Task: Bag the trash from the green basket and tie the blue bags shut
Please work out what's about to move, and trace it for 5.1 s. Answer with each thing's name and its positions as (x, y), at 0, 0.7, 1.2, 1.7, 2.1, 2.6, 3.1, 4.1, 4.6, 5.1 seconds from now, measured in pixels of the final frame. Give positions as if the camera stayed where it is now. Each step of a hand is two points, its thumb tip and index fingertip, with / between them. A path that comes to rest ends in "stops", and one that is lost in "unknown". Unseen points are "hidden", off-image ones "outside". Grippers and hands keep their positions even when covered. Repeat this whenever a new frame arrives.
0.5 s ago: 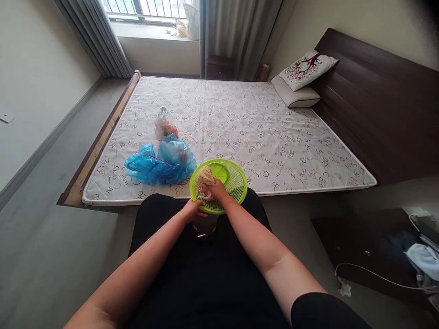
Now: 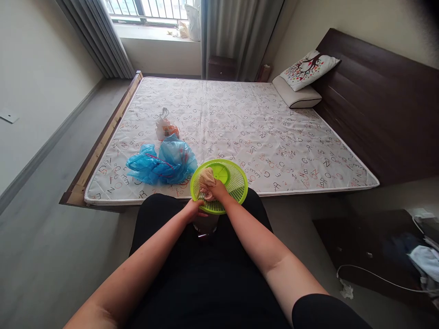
pink cloth: hidden (205, 185) (208, 185) (207, 186) (209, 186) (209, 186) (208, 187) (228, 181) (226, 189) (213, 191)

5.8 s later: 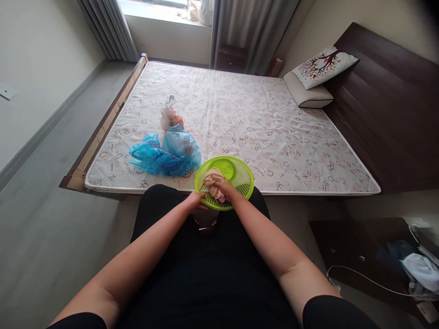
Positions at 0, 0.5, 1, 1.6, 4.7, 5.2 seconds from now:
green plastic basket: (225, 183) (225, 182) (224, 182) (225, 182) (226, 161) (226, 161)
pink cloth: (214, 184) (211, 181) (209, 177) (216, 174) (111, 169) (108, 178)
empty blue drawstring bag: (152, 154) (152, 154) (152, 154) (152, 154) (152, 154) (167, 173)
left hand: (208, 197)/(209, 190) (209, 198)/(210, 191) (210, 197)/(211, 192) (210, 199)/(211, 190) (139, 140)/(138, 140) unknown

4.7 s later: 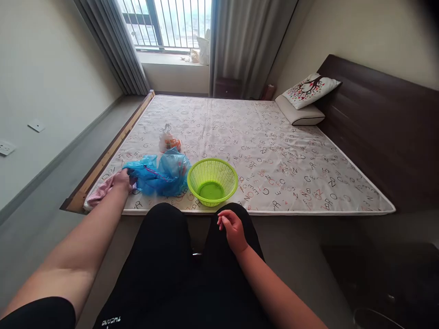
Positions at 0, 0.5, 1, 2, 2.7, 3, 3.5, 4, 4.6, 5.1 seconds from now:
pink cloth: (102, 193) (98, 201) stops
empty blue drawstring bag: (148, 176) (159, 194) (174, 221) (196, 244) (196, 223) (193, 224) (197, 215) (195, 220) (203, 222) (201, 223)
right hand: (222, 217)/(219, 217) (212, 219)/(208, 219) (190, 219)/(188, 212) (206, 233)/(208, 219) (228, 215)/(227, 206) (227, 210)/(227, 205) (233, 207)/(234, 199) (230, 210)/(231, 201) (233, 211)/(234, 203) (234, 212)/(233, 206)

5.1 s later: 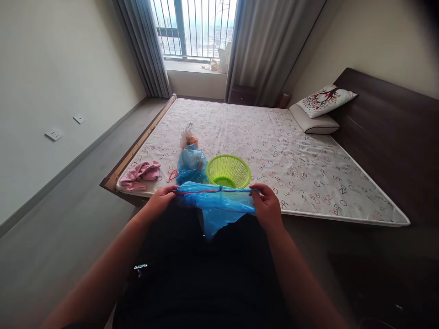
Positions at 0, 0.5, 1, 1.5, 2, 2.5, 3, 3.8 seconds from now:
left hand: (179, 195)/(183, 190) (171, 198)/(178, 182) (170, 180)/(172, 183) (197, 215)/(196, 197) (208, 205)/(205, 185) (187, 189)/(194, 183) (183, 185)/(187, 182) (174, 188)/(181, 179)
right hand: (251, 190)/(250, 188) (249, 192)/(247, 189) (254, 188)/(253, 187) (255, 189)/(254, 186) (251, 189)/(251, 185) (242, 208)/(239, 196) (247, 190)/(247, 191) (242, 199)/(242, 203)

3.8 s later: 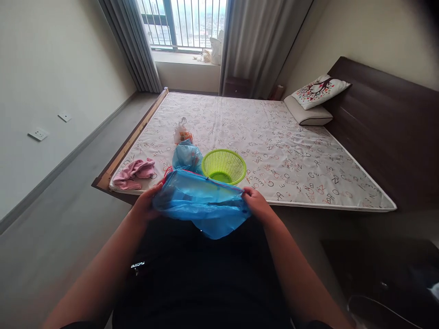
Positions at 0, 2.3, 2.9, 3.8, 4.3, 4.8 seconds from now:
empty blue drawstring bag: (204, 203) (223, 162) (223, 166) (224, 168) (223, 177) (223, 175)
left hand: (166, 185)/(173, 176) (210, 149)/(206, 144) (205, 154)/(200, 150) (200, 167)/(197, 160) (202, 181)/(199, 177) (199, 166)/(196, 164)
right hand: (237, 193)/(237, 197) (247, 157)/(245, 156) (245, 164)/(249, 165) (255, 173)/(258, 173) (246, 181)/(249, 180) unknown

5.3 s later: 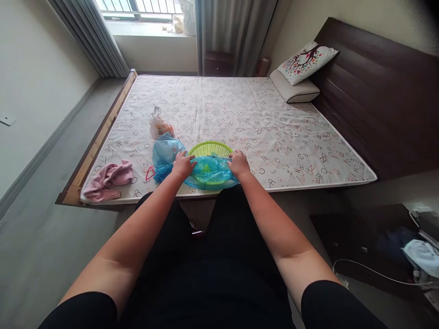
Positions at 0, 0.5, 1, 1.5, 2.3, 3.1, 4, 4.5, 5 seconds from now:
green plastic basket: (211, 165) (210, 167) (208, 172) (205, 185) (203, 190) (207, 166) (207, 169) (206, 171) (207, 177)
empty blue drawstring bag: (211, 173) (211, 175) (208, 177) (205, 185) (204, 189) (207, 164) (207, 168) (206, 169) (207, 175)
left hand: (196, 162)/(196, 160) (192, 169)/(192, 167) (184, 166)/(183, 162) (184, 162)/(183, 168) (191, 175)/(190, 171) (185, 174)/(182, 175) (188, 182)/(189, 175) (190, 185)/(190, 183) (194, 192)/(190, 190)
right hand: (228, 162)/(227, 158) (233, 161)/(229, 160) (235, 161)/(232, 160) (228, 161)/(228, 163) (219, 178)/(223, 175) (230, 173)/(232, 171) (236, 172)/(235, 168) (215, 189)/(218, 188) (215, 192)/(214, 191)

